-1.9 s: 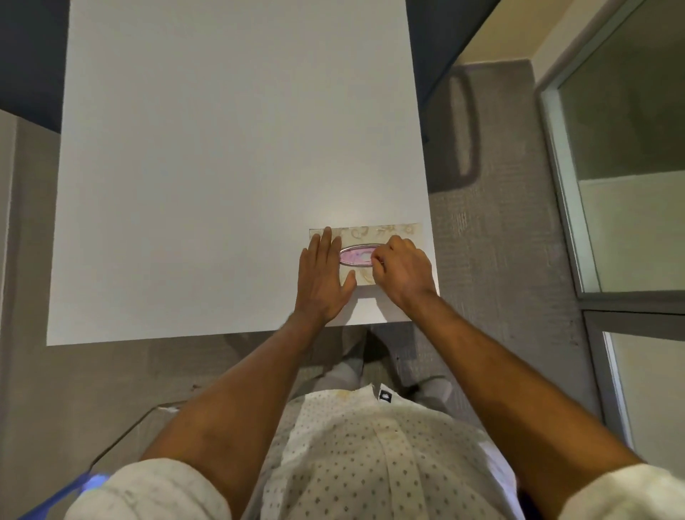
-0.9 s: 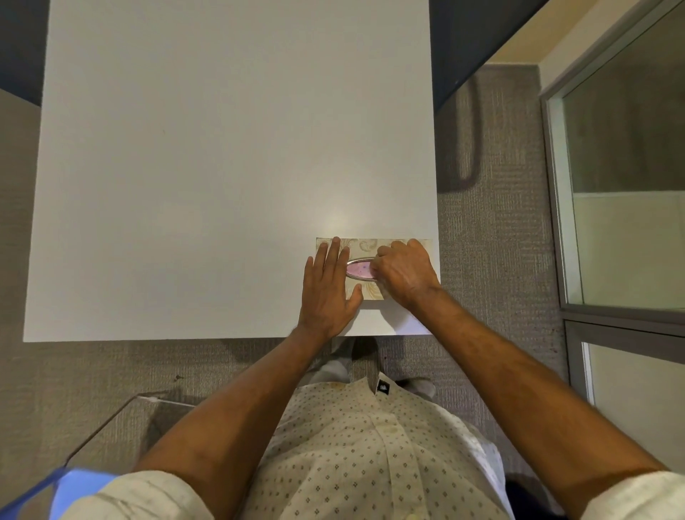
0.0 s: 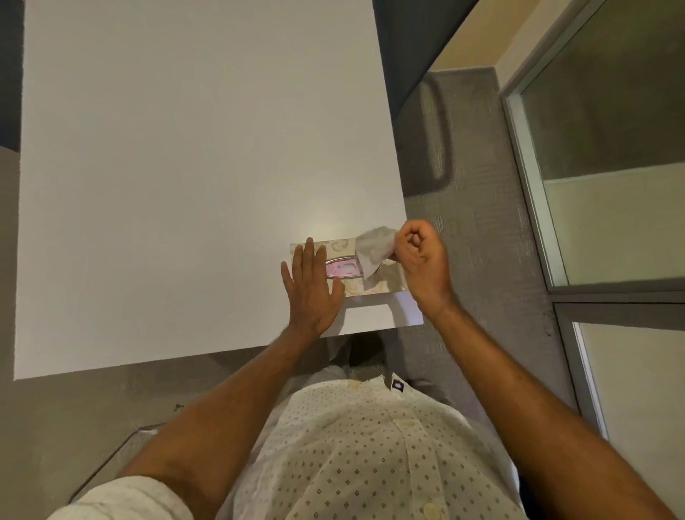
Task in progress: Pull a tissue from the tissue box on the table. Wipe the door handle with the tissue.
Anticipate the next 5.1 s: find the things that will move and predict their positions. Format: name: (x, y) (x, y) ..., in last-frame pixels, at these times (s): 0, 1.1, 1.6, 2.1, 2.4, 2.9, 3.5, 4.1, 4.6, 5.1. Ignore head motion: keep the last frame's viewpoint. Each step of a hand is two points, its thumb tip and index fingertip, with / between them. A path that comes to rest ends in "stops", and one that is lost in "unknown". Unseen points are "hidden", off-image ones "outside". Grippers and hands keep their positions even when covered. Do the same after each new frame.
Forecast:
white tissue: (376, 251) outside outside outside outside outside outside outside outside outside
left hand: (340, 275)/(321, 248) outside outside outside outside outside outside outside outside outside
right hand: (394, 239)/(396, 240) outside outside outside outside outside outside outside outside outside

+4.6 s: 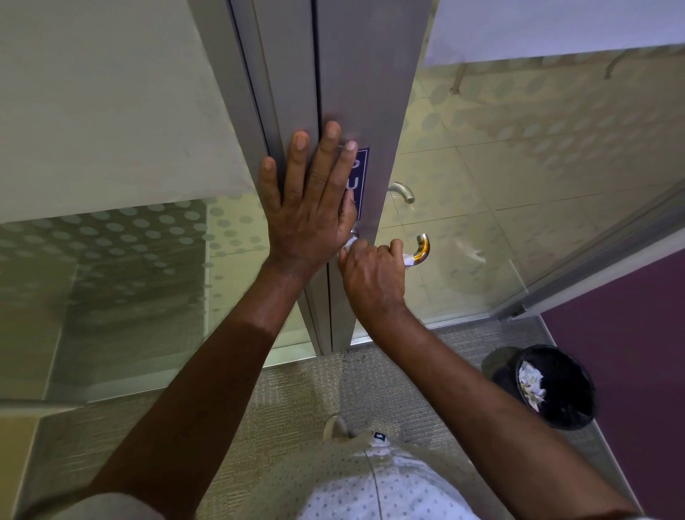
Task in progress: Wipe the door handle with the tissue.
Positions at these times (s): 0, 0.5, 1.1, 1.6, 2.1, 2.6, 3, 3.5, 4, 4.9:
white tissue: (369, 253) (362, 254) (365, 253) (358, 257) (357, 260) (356, 260) (385, 260) (389, 264) (397, 260) (407, 259)
right hand: (353, 250)/(359, 260) (367, 265)/(367, 260) (351, 250)/(357, 256) (373, 263)/(370, 260) (367, 262)/(372, 263) (350, 261)/(373, 266) (397, 260)/(393, 252) (384, 267)/(401, 260) (404, 257)/(402, 253) (408, 260)/(410, 258)

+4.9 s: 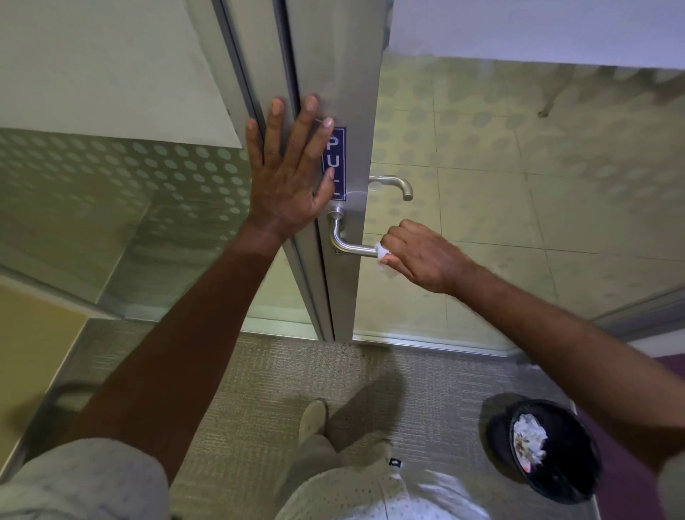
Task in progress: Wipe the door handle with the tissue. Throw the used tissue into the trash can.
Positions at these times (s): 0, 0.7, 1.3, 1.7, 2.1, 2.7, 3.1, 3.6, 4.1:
white tissue: (383, 251) (389, 249) (352, 249) (340, 248) (393, 246) (415, 238) (495, 281) (607, 377) (659, 475)
left hand: (327, 161)/(315, 110) (327, 162)/(318, 114) (329, 165)/(318, 115) (329, 165)/(320, 116) (326, 167)/(318, 115) (332, 173)/(320, 112) (446, 243)/(443, 190) (577, 373)/(591, 346) (607, 426)/(619, 408)
right hand: (382, 251)/(389, 251) (401, 251)/(387, 241) (359, 257)/(355, 242) (342, 254)/(341, 234) (390, 261)/(397, 243) (411, 251)/(412, 226) (502, 284)/(505, 276) (619, 391)/(623, 382) (672, 486)/(663, 469)

